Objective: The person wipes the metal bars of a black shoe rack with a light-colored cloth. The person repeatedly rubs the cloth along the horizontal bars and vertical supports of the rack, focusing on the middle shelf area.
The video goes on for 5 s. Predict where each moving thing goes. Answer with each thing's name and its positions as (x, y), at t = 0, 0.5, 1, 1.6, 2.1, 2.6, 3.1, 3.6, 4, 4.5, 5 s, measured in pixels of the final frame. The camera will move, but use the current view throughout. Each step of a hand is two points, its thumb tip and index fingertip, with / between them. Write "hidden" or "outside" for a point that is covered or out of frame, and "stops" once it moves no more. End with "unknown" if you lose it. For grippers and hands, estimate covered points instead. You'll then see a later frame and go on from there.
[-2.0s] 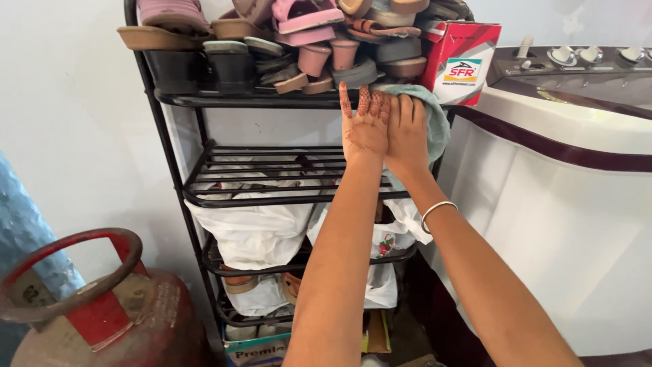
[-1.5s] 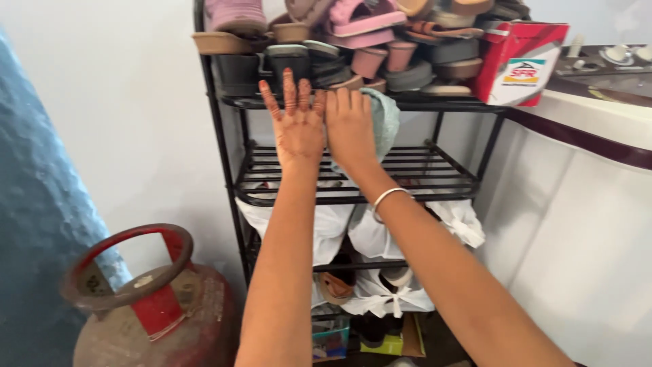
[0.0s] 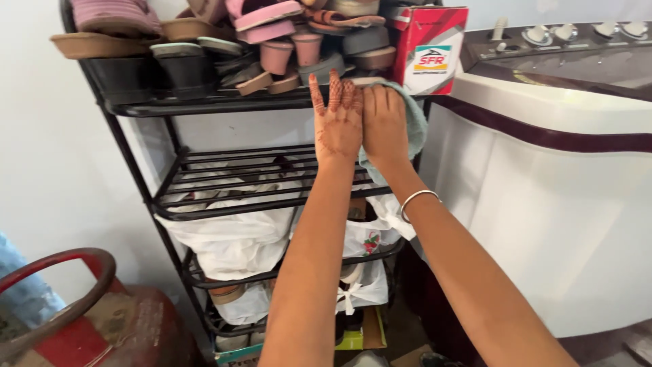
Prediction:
light blue-green cloth: (409, 124) (338, 122) (243, 124) (388, 154) (404, 146) (404, 161) (406, 148) (402, 156) (328, 182) (193, 189) (205, 190)
left hand: (355, 114)/(354, 82) (275, 120)/(273, 91) (173, 132)/(166, 102) (348, 143)/(356, 110) (402, 178)/(381, 147) (405, 180)/(379, 154) (404, 181)/(379, 156) (384, 196)/(365, 165) (257, 197)/(231, 166) (131, 213)/(117, 185) (165, 218)/(163, 196)
right hand: (365, 112)/(365, 87) (282, 116)/(282, 93) (189, 123)/(183, 98) (397, 143)/(405, 119) (415, 107)/(434, 93) (416, 149)/(425, 142) (418, 117)/(432, 107) (405, 154)/(419, 137) (280, 182)/(290, 158) (151, 234)/(132, 200) (180, 224)/(171, 209)

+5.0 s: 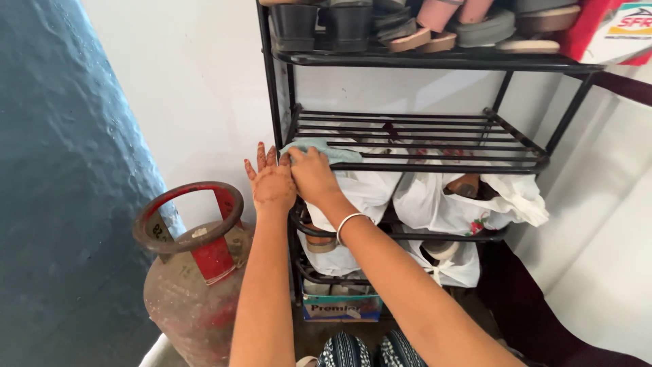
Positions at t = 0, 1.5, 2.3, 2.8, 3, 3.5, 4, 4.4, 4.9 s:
light blue-green cloth: (324, 152) (279, 91) (326, 149) (390, 157) (429, 150) (462, 159) (385, 155) (435, 157) (373, 165)
left hand: (287, 173)/(286, 152) (259, 104)/(246, 100) (265, 140)/(254, 147) (371, 151)/(359, 142) (414, 154)/(398, 138) (430, 166)/(413, 147) (349, 170)/(325, 151) (353, 147)/(333, 135) (352, 158)/(340, 143)
right hand: (299, 180)/(293, 165) (268, 96)/(281, 86) (269, 142)/(286, 128) (344, 182)/(346, 167) (387, 180)/(390, 157) (424, 175)/(421, 164) (358, 177)/(347, 159) (392, 160)/(395, 141) (365, 167)/(361, 154)

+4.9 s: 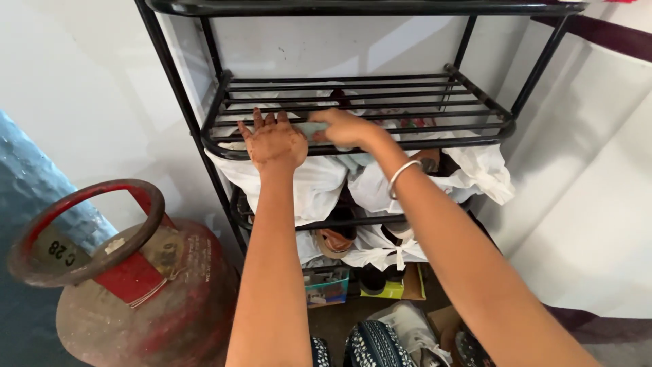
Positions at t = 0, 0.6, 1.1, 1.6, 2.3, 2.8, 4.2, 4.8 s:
light blue-green cloth: (324, 135) (379, 131) (326, 135) (347, 119) (412, 127) (395, 129) (275, 134) (290, 130)
left hand: (296, 128)/(280, 110) (297, 134)/(288, 111) (297, 135)/(285, 114) (296, 134)/(274, 116) (298, 135)/(282, 116) (299, 137)/(284, 115) (238, 128)/(243, 124) (269, 123)/(275, 116)
right hand: (314, 138)/(310, 122) (373, 136)/(364, 120) (320, 144)/(314, 128) (324, 113)/(330, 91) (379, 130)/(379, 114) (345, 130)/(348, 119) (285, 113)/(296, 108) (299, 114)/(302, 107)

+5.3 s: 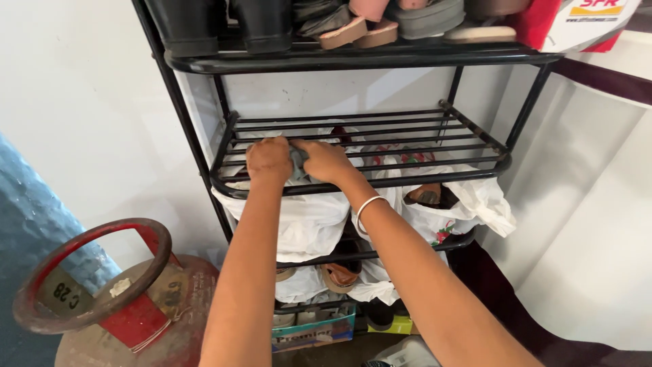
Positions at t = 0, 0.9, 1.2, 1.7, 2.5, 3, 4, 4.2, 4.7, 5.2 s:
light blue-green cloth: (297, 166) (356, 154) (419, 149) (421, 152) (431, 154) (462, 154) (416, 140) (383, 149) (307, 150) (337, 153)
left hand: (282, 156)/(280, 151) (343, 153)/(333, 144) (342, 154)/(337, 154) (343, 152)/(334, 156) (388, 159)/(377, 147) (389, 161)/(378, 157) (306, 158)/(284, 157) (307, 163)/(289, 149) (257, 140)/(237, 135) (272, 135)/(274, 141)
right hand: (304, 162)/(289, 141) (353, 154)/(348, 137) (422, 151)/(420, 133) (379, 155)/(374, 137) (414, 155)/(403, 138) (448, 151)/(438, 142) (412, 128)/(416, 109) (344, 150)/(343, 130) (240, 150)/(239, 147) (315, 148)/(305, 135)

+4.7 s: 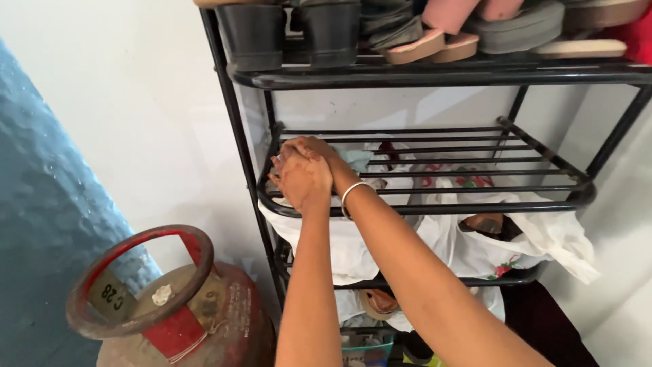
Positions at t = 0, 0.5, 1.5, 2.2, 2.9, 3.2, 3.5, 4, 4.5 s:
light blue-green cloth: (354, 161) (386, 165) (382, 168) (389, 157) (457, 160) (402, 158) (410, 163) (480, 160) (414, 163)
left hand: (308, 150)/(287, 143) (325, 146)/(326, 152) (315, 140)/(296, 131) (347, 135)/(318, 115) (370, 173)/(345, 145) (390, 176)/(368, 156) (389, 175)/(369, 156) (397, 172)/(375, 161) (384, 175)/(368, 163)
right hand: (286, 158)/(285, 155) (362, 160)/(352, 146) (368, 164)/(362, 145) (338, 160)/(341, 149) (444, 153)/(448, 138) (383, 157)/(388, 143) (385, 157)/(383, 144) (468, 153)/(461, 137) (394, 161)/(390, 144)

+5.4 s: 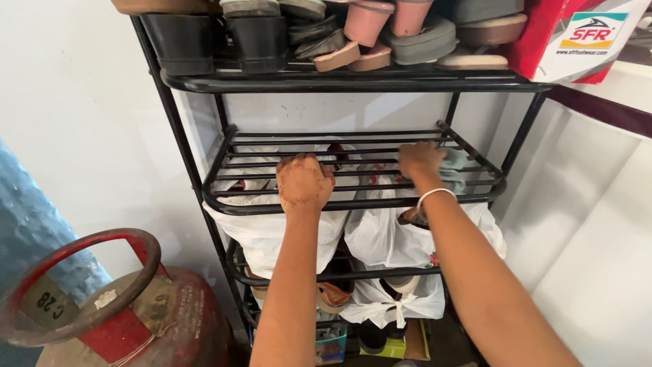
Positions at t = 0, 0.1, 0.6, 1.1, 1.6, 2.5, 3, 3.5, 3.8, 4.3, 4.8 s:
light blue-green cloth: (448, 166) (423, 167) (440, 163) (432, 167) (374, 160) (444, 166) (405, 163) (430, 160) (435, 157) (389, 170) (465, 181)
left hand: (326, 166)/(316, 171) (323, 165)/(313, 172) (329, 170)/(315, 163) (345, 169)/(329, 150) (344, 169)/(323, 152) (343, 171)/(324, 153) (343, 171)/(324, 153) (344, 170)/(324, 152) (342, 165)/(325, 150) (356, 183)/(338, 164) (365, 189)/(339, 172)
right hand: (407, 163)/(407, 156) (385, 162)/(383, 156) (426, 157)/(425, 147) (431, 148)/(422, 138) (356, 157)/(340, 148) (404, 154)/(408, 152) (371, 161)/(365, 147) (404, 130)/(420, 112) (400, 154)/(398, 135) (380, 175)/(371, 155) (424, 179)/(434, 166)

